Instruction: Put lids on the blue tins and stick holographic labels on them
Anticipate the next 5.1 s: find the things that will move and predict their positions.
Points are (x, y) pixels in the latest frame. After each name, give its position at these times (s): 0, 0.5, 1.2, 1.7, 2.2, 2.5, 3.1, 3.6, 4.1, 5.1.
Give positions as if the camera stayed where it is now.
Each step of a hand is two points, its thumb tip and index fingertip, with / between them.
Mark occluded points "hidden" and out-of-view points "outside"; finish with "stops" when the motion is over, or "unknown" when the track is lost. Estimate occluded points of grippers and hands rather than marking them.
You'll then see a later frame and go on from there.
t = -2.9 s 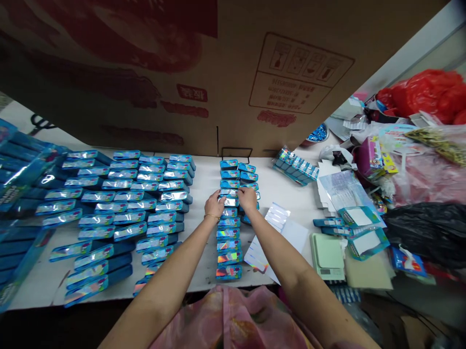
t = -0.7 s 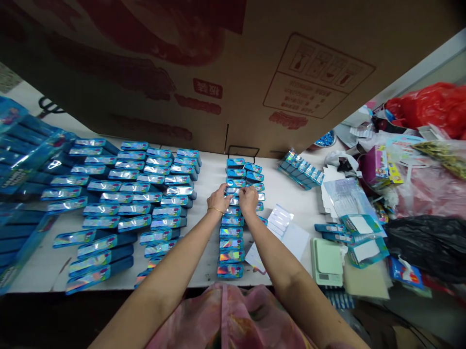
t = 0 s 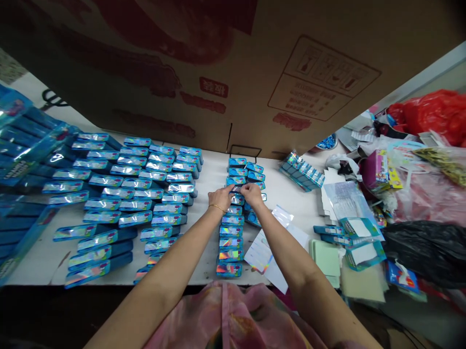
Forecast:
holographic label strip: (237, 188) (237, 191) (237, 190) (240, 191) (235, 190) (233, 189) (233, 190) (241, 193) (238, 193) (204, 184)
blue tin: hidden hidden hidden hidden hidden hidden hidden (240, 194) (237, 195) (218, 192)
left hand: (233, 194)/(233, 185) (233, 194)/(233, 185) (234, 194)/(233, 185) (234, 193)/(233, 184) (232, 194)/(231, 187) (231, 194)/(231, 187) (234, 192)/(236, 186) (235, 192)/(236, 187) (233, 188)/(234, 189) (210, 187)/(206, 189)
right hand: (242, 190)/(240, 192) (248, 190)/(246, 191) (247, 192)/(243, 189) (252, 191)/(248, 190) (242, 190)/(240, 190) (238, 193)/(238, 190) (239, 192)/(238, 191) (253, 191)/(250, 190) (247, 192)/(244, 187) (237, 200)/(234, 193)

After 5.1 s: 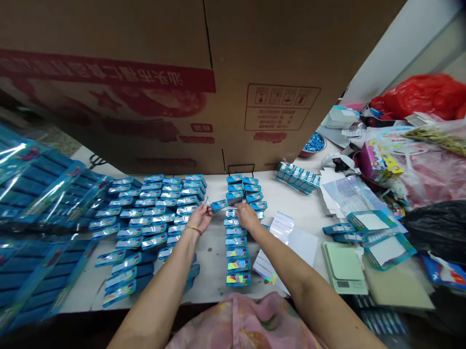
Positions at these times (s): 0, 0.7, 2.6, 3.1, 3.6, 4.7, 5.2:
used label backing sheet: (275, 245) (275, 245) (310, 266) (381, 261) hidden hidden hidden
plain white backing sheet: (304, 248) (304, 248) (325, 260) hidden hidden hidden hidden
large holographic label sheet: (354, 197) (354, 197) (354, 197) (354, 197) (354, 197) (356, 194) (376, 189)
holographic label strip: (205, 201) (191, 221) hidden hidden hidden hidden hidden
blue tin: (218, 206) (233, 204) hidden hidden hidden hidden hidden
left hand: (210, 203)/(208, 205) (192, 220)/(189, 221) (312, 259)/(302, 249) unknown
right hand: (236, 211)/(233, 205) (235, 206)/(233, 199) (327, 257)/(326, 249) (365, 298)/(367, 275) unknown

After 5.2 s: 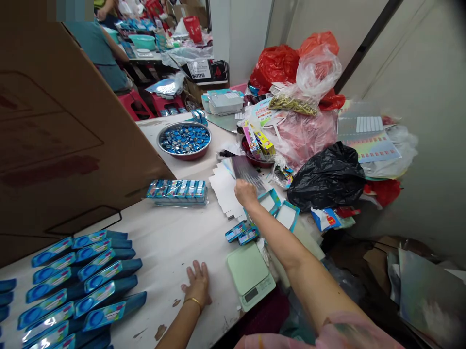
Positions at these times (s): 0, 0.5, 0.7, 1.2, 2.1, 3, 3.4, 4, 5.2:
large holographic label sheet: (252, 176) (166, 273) (130, 298) outside outside outside outside outside (132, 328)
left hand: (206, 304)/(206, 266) (108, 311)/(126, 280) (57, 345)/(75, 320) outside unknown
right hand: (238, 185)/(237, 185) (145, 339)/(136, 315) (163, 330)/(163, 298) (171, 336)/(182, 291) outside (113, 343)/(111, 329) (91, 321)/(78, 311) (78, 313)/(58, 319) (91, 294)/(94, 294)

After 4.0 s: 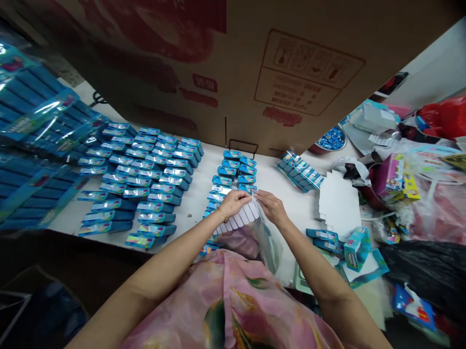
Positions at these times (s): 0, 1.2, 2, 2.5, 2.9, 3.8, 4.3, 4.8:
large holographic label sheet: (246, 233) (246, 226) (234, 221) (234, 221) (234, 221) (242, 217) (234, 221) (234, 221)
holographic label strip: hidden hidden hidden hidden hidden hidden (228, 179) (210, 176)
left hand: (251, 198)/(251, 201) (249, 187)/(247, 193) (220, 173)/(218, 169) (215, 165)/(213, 159) (216, 170)/(215, 166) (238, 187)/(240, 188) (224, 184)/(224, 177) (204, 170)/(208, 176)
right hand: (260, 201)/(252, 196) (253, 194)/(250, 194) (235, 171)/(235, 174) (231, 168)/(229, 171) (236, 169)/(235, 168) (259, 185)/(259, 186) (232, 179)/(234, 181) (217, 178)/(220, 179)

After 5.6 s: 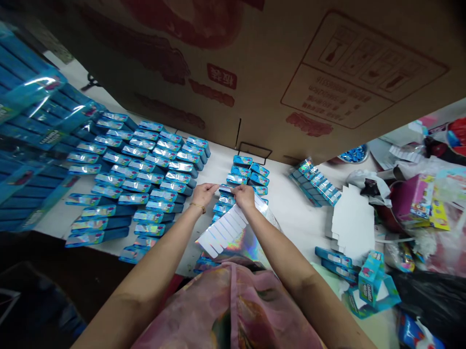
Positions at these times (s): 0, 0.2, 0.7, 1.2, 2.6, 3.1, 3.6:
large holographic label sheet: (240, 238) (240, 238) (240, 238) (247, 234) (284, 239) (243, 250) (223, 273)
left hand: (220, 185)/(219, 188) (220, 185)/(219, 187) (221, 191)/(222, 188) (247, 204)/(247, 199) (219, 269)/(222, 238) (158, 283)/(140, 246) (131, 322)/(134, 285)
right hand: (231, 188)/(231, 193) (232, 189)/(231, 192) (237, 191)/(237, 186) (261, 199)/(261, 194) unknown

